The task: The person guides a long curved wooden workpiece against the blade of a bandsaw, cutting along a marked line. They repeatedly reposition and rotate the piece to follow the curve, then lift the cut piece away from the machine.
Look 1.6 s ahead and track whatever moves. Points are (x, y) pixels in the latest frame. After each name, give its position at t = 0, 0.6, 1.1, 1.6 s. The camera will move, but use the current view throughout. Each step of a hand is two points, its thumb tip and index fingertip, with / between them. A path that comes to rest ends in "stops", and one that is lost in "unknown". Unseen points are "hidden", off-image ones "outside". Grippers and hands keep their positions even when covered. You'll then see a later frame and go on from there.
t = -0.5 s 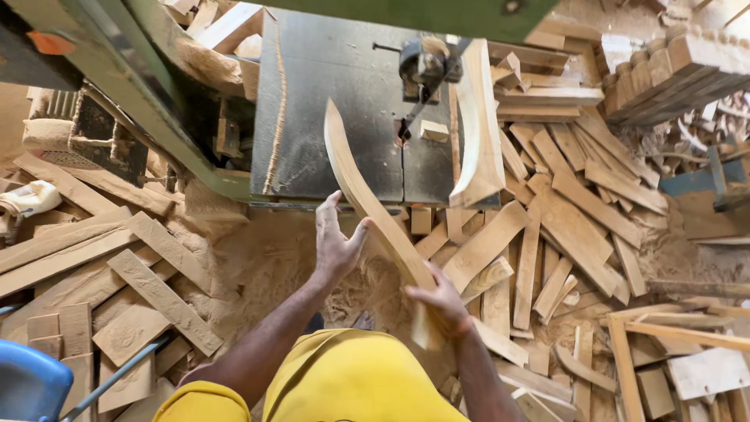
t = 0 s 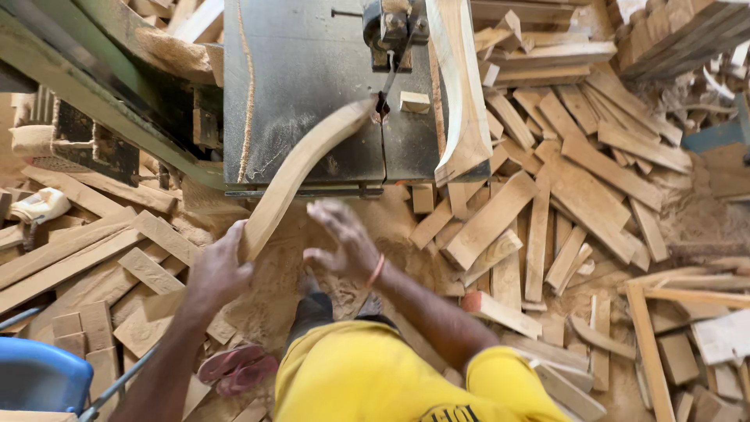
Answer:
long curved wooden workpiece: (281, 188) (259, 145) (262, 123) (266, 129)
left hand: (248, 261)/(242, 215) (241, 176)/(229, 143) (254, 151)/(239, 118) (256, 160)/(242, 127)
right hand: (300, 255)/(307, 205) (298, 144)/(288, 116) (296, 124)/(290, 93) (309, 132)/(295, 101)

